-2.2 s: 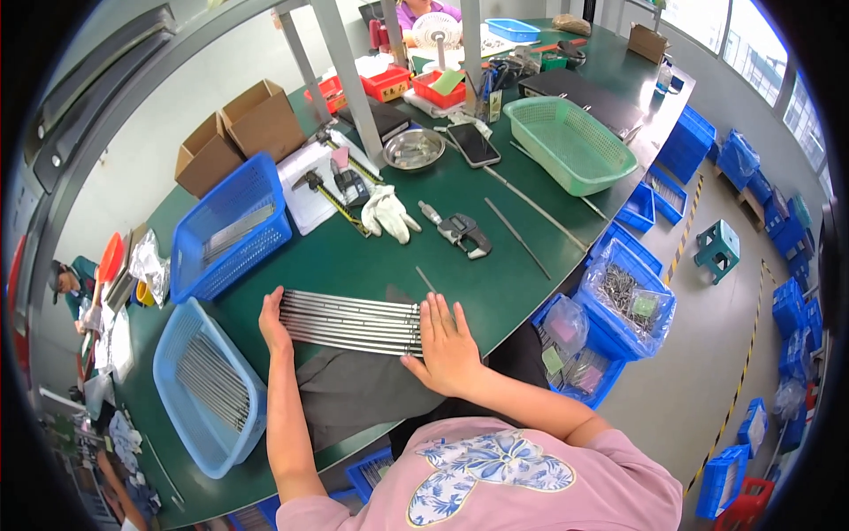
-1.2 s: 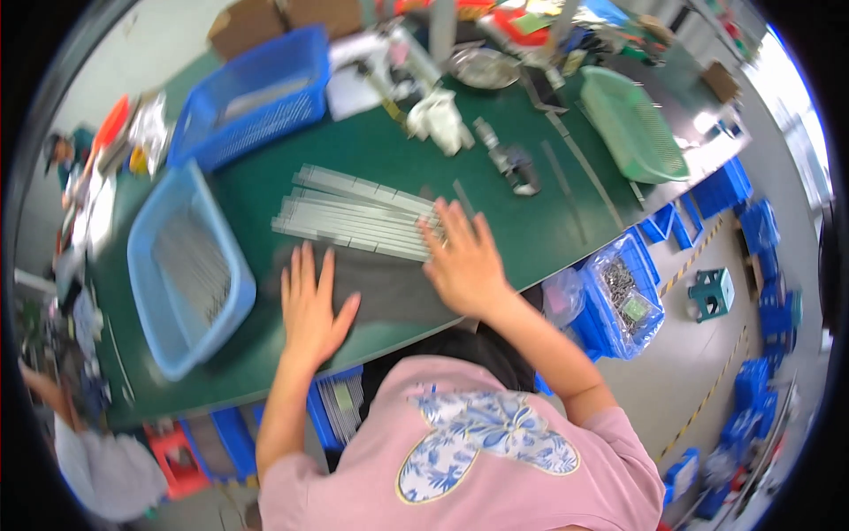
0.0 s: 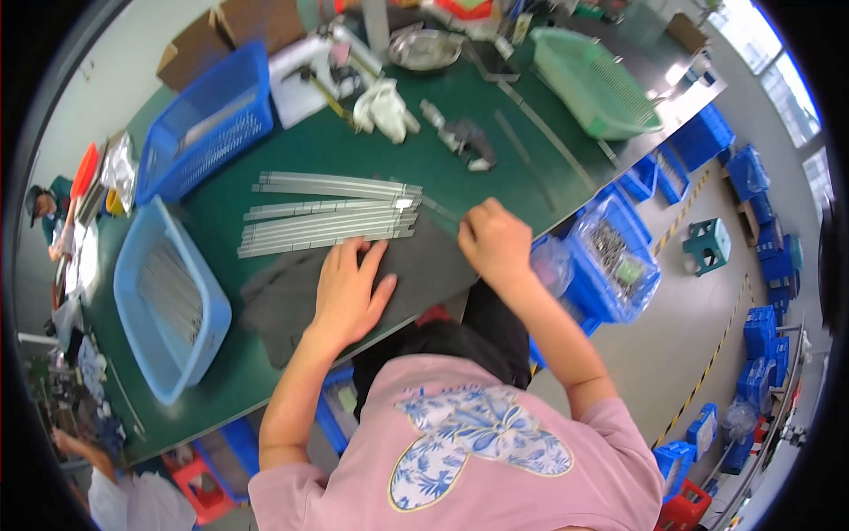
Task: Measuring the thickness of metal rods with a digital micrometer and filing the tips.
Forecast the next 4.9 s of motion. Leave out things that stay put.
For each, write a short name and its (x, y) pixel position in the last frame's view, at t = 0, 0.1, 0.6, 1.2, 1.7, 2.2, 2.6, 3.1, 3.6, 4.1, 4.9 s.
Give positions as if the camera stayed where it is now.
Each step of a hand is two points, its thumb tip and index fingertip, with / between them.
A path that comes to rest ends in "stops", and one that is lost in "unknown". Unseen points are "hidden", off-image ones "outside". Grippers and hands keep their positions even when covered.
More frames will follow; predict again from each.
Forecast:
thin flat metal file: (452, 218) (454, 219) (467, 198) (463, 197) (480, 266) (477, 298) (474, 309) (466, 305) (463, 314) (459, 308) (456, 303)
steel rod with collar: hidden hidden hidden hidden (341, 237) (379, 289) (386, 295) stops
left hand: (389, 280)/(381, 244) (389, 285)/(381, 247) (276, 224)/(332, 188) (364, 235)/(364, 229) (352, 240)/(383, 218) (405, 285)/(430, 269) (409, 293)/(434, 275) (430, 290)/(439, 278) (431, 291)/(434, 282) (432, 293)/(437, 284) (432, 294)/(439, 287)
right hand: (466, 223)/(474, 226) (469, 223)/(476, 225) (522, 192)/(499, 191) (477, 211)/(486, 211) (487, 285)/(495, 276) (479, 332)/(482, 306) (488, 353)/(479, 315) (470, 351)/(472, 309) (470, 359)/(467, 319) (467, 361)/(462, 317) (463, 353)/(458, 309)

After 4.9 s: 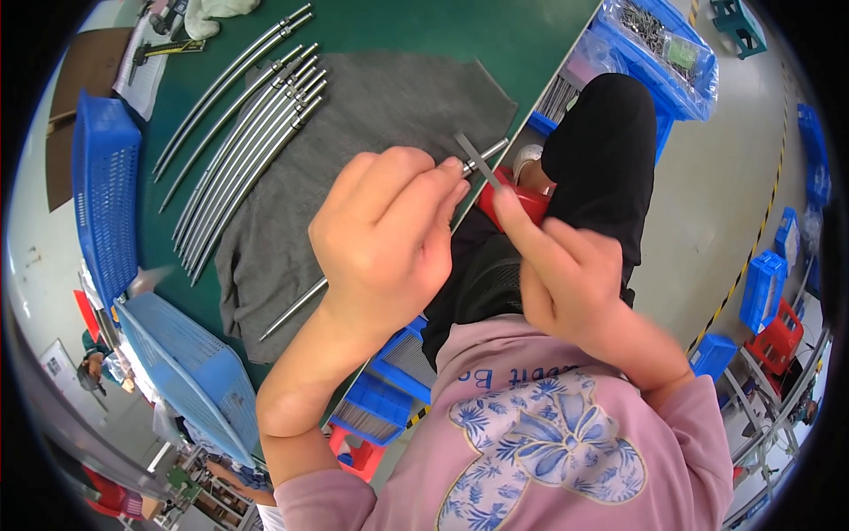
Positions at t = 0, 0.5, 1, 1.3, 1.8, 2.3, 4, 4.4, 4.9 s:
thin flat metal file: (496, 185) (484, 167) (507, 110) (525, 116) (498, 171) (506, 183) (483, 143) stops
right hand: (540, 249)/(505, 192) (540, 244)/(497, 180) (502, 163)/(516, 81) (553, 162)/(547, 100) (535, 219)/(503, 173) (545, 228)/(511, 185) (523, 222)/(494, 172) (521, 210)/(487, 156) (510, 211)/(486, 160)

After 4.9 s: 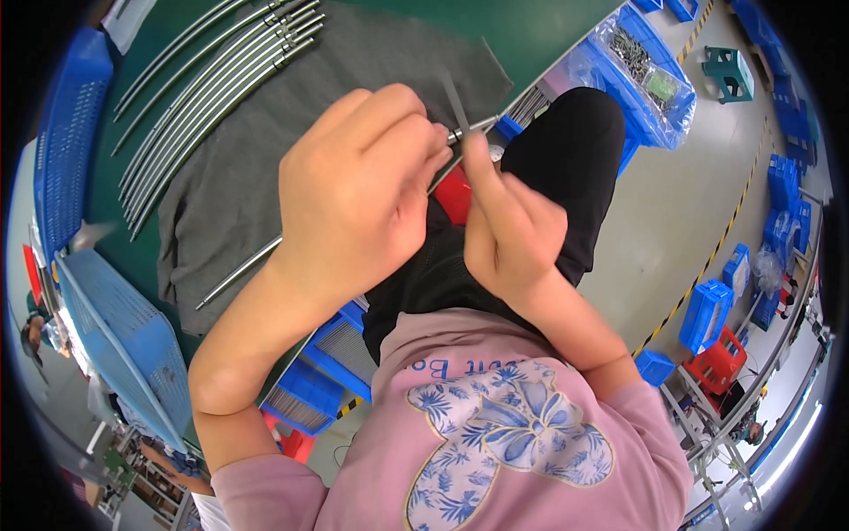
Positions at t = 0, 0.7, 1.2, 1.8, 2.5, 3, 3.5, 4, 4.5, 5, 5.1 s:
thin flat metal file: (467, 130) (489, 194) (490, 172) (488, 172) (491, 164) (492, 151) (499, 170) (495, 174) (463, 150) (481, 134) (481, 157)
steel rod with collar: (344, 198) (343, 201) (345, 191) (350, 188) (341, 215) (337, 201) (338, 206) (337, 194) (336, 210) (350, 204) (341, 218)
left hand: (426, 155)/(428, 147) (425, 160)/(426, 149) (419, 155)/(429, 137) (424, 157)/(429, 145) (445, 159)/(447, 149) (447, 147)/(447, 137) (440, 158)/(438, 155) (434, 148)/(434, 140) (429, 167)/(432, 160) (449, 162)/(442, 164) (454, 172)/(443, 175)
right hand: (477, 199)/(466, 141) (502, 240)/(494, 195) (504, 228)/(495, 180) (507, 232)/(493, 183) (501, 205)/(496, 167) (504, 197)/(497, 158) (507, 208)/(506, 165) (511, 225)/(507, 177) (495, 229)/(473, 166) (507, 211)/(489, 152) (511, 219)/(494, 169)

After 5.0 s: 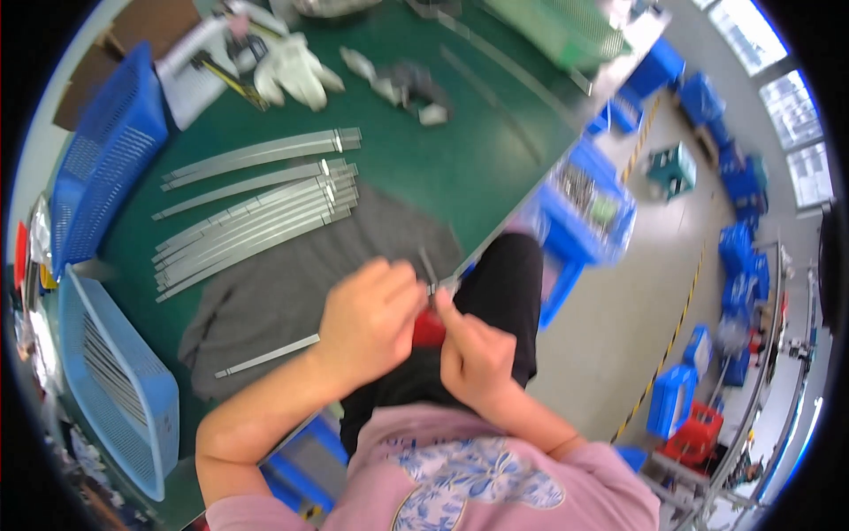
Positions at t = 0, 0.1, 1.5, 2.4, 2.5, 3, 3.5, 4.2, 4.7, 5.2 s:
thin flat metal file: (435, 284) (434, 301) (449, 287) (437, 292) (431, 280) (426, 280) (471, 325) (452, 261) (443, 315) (439, 331)
left hand: (411, 305)/(406, 307) (414, 312)/(407, 315) (424, 303)/(416, 306) (405, 298)/(401, 299) (404, 297)/(400, 298) (400, 302)/(398, 302) (394, 305)/(394, 302) (390, 304)/(388, 297) (393, 307)/(393, 300) (399, 306)/(398, 297)
right hand: (454, 340)/(440, 299) (458, 347)/(444, 311) (466, 331)/(449, 296) (448, 336)/(434, 297) (444, 333)/(432, 296) (443, 339)/(427, 301) (476, 349)/(477, 312) (460, 294)/(458, 292) (461, 353)/(456, 331) (462, 364)/(451, 339)

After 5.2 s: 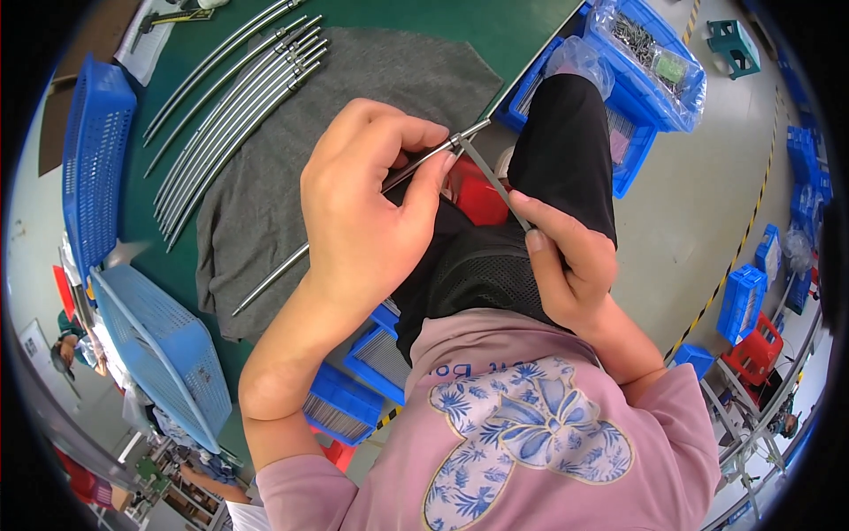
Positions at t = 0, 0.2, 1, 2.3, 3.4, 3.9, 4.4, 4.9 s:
thin flat metal file: (500, 189) (499, 187) (459, 148) (485, 148) (482, 138) (482, 144) (494, 171) (478, 129)
steel rod with collar: (359, 206) (359, 206) (358, 208) (362, 212) (364, 224) stops
left hand: (439, 158)/(433, 144) (432, 155)/(428, 142) (432, 151)/(421, 153) (439, 160)/(432, 160) (442, 149)/(433, 154) (445, 169)/(437, 172) (441, 166)/(435, 167) (445, 158)/(435, 163)
right hand: (536, 232)/(518, 198) (531, 227)/(515, 193) (497, 209)/(469, 160) (510, 189)/(505, 187) (534, 198)/(498, 169) (516, 211)/(487, 169) (502, 195)/(481, 163) (512, 192)/(478, 149)

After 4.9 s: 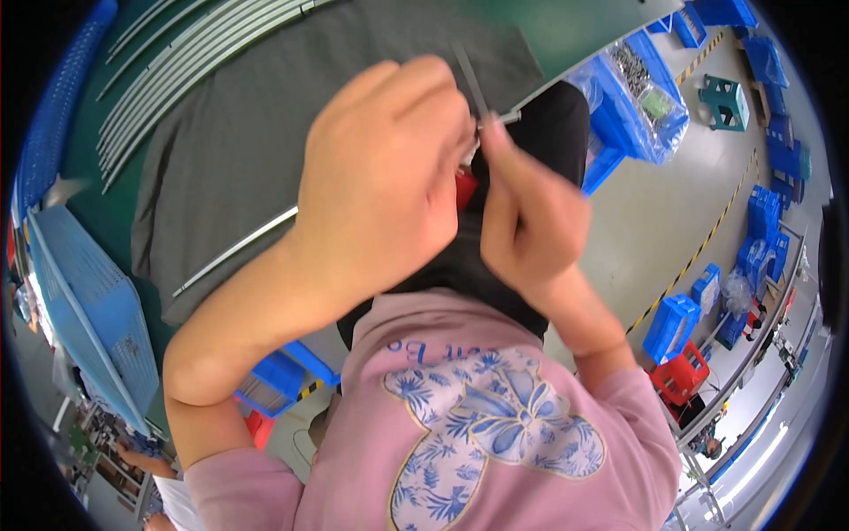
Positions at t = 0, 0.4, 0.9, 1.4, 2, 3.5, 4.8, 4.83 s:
thin flat metal file: (484, 113) (496, 153) (479, 114) (477, 112) (480, 159) (471, 110) (512, 216) (512, 213)
left hand: (447, 133)/(442, 135) (451, 145)/(444, 150) (447, 136)/(440, 139) (440, 141)/(440, 141) (438, 140)/(440, 138) (434, 142)/(434, 142) (425, 141)/(430, 134) (423, 142)/(429, 133)
right hand: (498, 183)/(483, 133) (505, 194)/(494, 141) (511, 192)/(492, 146) (489, 190)/(478, 147) (478, 183)/(471, 149) (475, 181)/(467, 138) (509, 241)/(510, 214) (510, 237)/(513, 208)

